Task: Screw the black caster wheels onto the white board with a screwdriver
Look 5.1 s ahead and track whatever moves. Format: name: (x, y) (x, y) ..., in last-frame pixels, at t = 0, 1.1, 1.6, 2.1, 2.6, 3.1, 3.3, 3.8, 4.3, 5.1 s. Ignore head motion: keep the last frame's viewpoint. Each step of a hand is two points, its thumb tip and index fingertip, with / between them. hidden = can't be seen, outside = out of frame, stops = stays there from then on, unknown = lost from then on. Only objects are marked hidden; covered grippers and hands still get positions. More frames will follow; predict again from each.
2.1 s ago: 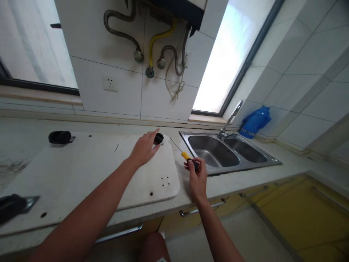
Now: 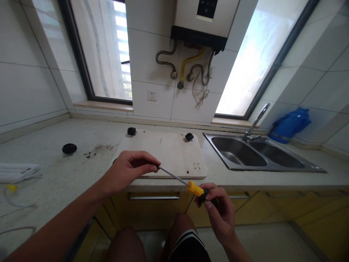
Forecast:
yellow and black screwdriver: (195, 189) (234, 158) (214, 121) (205, 116) (198, 118) (196, 119) (195, 120) (193, 122) (192, 124) (193, 125)
small dark screw: (158, 167) (201, 143) (205, 134) (199, 131) hidden hidden hidden hidden hidden hidden
left hand: (158, 169)/(159, 166) (197, 131)/(198, 130) (193, 143)/(194, 134) (191, 142)/(190, 136) (188, 140)/(188, 136) (190, 143)/(190, 137) stops
right hand: (207, 200)/(207, 200) (246, 159)/(249, 159) (215, 107)/(216, 107) (203, 111)/(201, 110) (194, 114)/(191, 113) (187, 116)/(186, 113) (188, 116)/(186, 114) (189, 118)/(185, 117) (189, 120)/(186, 116) (191, 121)/(185, 116)

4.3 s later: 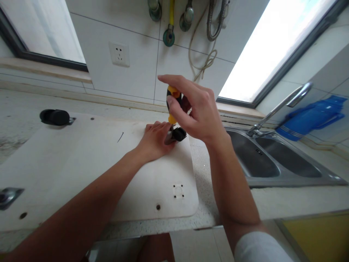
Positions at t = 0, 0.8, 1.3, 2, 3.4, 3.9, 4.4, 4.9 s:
yellow and black screwdriver: (172, 109) (174, 113) (174, 115) (175, 116) (178, 115) (180, 117) (179, 113) (216, 166)
left hand: (174, 141)/(175, 130) (174, 140)/(173, 132) (175, 140)/(173, 131) (175, 140)/(172, 131) (174, 141)/(173, 130) (174, 140)/(173, 130) (174, 140)/(174, 125) (173, 137)/(174, 119)
right hand: (166, 99)/(159, 87) (170, 102)/(157, 86) (171, 101)/(159, 87) (169, 105)/(162, 86) (175, 105)/(170, 97) (180, 112)/(172, 99) (173, 108)/(182, 99) (213, 180)/(217, 171)

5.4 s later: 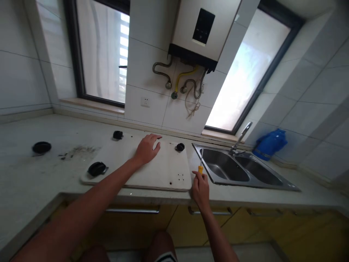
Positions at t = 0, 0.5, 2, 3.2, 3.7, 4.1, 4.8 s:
yellow and black screwdriver: (201, 169) (198, 169) (197, 173) (150, 223) (151, 223) (157, 228) (202, 170)
small dark screw: hidden hidden hidden (138, 172) (142, 180) (144, 189) (194, 142)
left hand: (158, 143)/(160, 138) (61, 156)/(57, 156) (63, 158)/(60, 161) (138, 169)/(136, 166) (144, 180)/(145, 172) (147, 189)/(149, 180) (180, 137)/(180, 132)
right hand: (196, 177)/(191, 172) (194, 177)/(190, 175) (194, 181)/(188, 179) (149, 238)/(153, 211) (149, 243)/(153, 215) (157, 246)/(161, 224) (202, 179)/(205, 173)

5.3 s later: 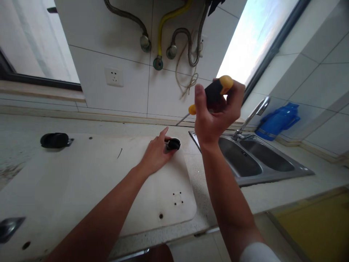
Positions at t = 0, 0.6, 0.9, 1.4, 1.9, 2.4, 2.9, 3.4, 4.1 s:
yellow and black screwdriver: (197, 106) (170, 112) (170, 113) (171, 113) (170, 114) (170, 114) (169, 114) (166, 119) (172, 124)
left hand: (174, 149)/(169, 127) (170, 149)/(169, 133) (170, 149)/(169, 134) (170, 150)/(170, 133) (171, 149)/(170, 135) (170, 150)/(170, 136) (170, 149)/(169, 137) (170, 150)/(169, 133) (170, 149)/(168, 130)
right hand: (202, 89)/(216, 84) (158, 108)/(164, 104) (157, 109)/(163, 105) (159, 108)/(165, 104) (159, 109)/(165, 106) (159, 109)/(165, 106) (159, 109)/(164, 105) (160, 106)/(159, 104) (168, 114)/(163, 101)

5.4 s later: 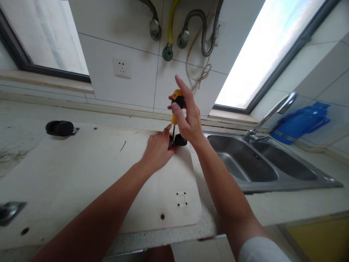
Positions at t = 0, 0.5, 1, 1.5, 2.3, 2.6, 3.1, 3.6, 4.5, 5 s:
yellow and black screwdriver: (176, 113) (178, 118) (172, 118) (175, 116) (179, 117) (172, 116) (179, 117) (213, 121) (197, 152) (196, 154)
left hand: (174, 145)/(173, 126) (174, 146)/(174, 127) (176, 144)/(174, 130) (176, 145)/(173, 128) (177, 145)/(173, 129) (177, 145)/(173, 129) (176, 145)/(174, 128) (176, 144)/(178, 131) (172, 143)/(173, 131) (141, 156)/(146, 141)
right hand: (174, 107)/(171, 84) (182, 108)/(180, 93) (177, 108)/(166, 93) (174, 99)/(168, 91) (170, 97)/(172, 99) (169, 106)/(162, 88) (168, 108)/(174, 100) (208, 129)/(225, 128) (194, 158)/(194, 153) (189, 153)/(193, 151)

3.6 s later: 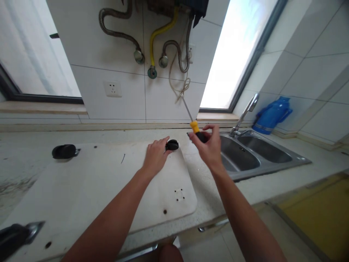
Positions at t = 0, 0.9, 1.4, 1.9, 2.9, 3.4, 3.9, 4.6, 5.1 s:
yellow and black screwdriver: (195, 127) (189, 154) stops
black caster wheel: hidden hidden outside outside (81, 184) (172, 193) (171, 195) (177, 193) (176, 194)
left hand: (170, 150)/(170, 138) (166, 149)/(165, 139) (140, 165)/(143, 151) outside (103, 183)/(97, 161) (169, 198)/(179, 180) (175, 196)/(177, 181) (177, 201)/(178, 177) (177, 201)/(177, 173)
right hand: (192, 134)/(205, 131) (187, 160)/(187, 155) (183, 156)/(186, 154) (186, 159)/(186, 154) (181, 157)/(185, 153) stops

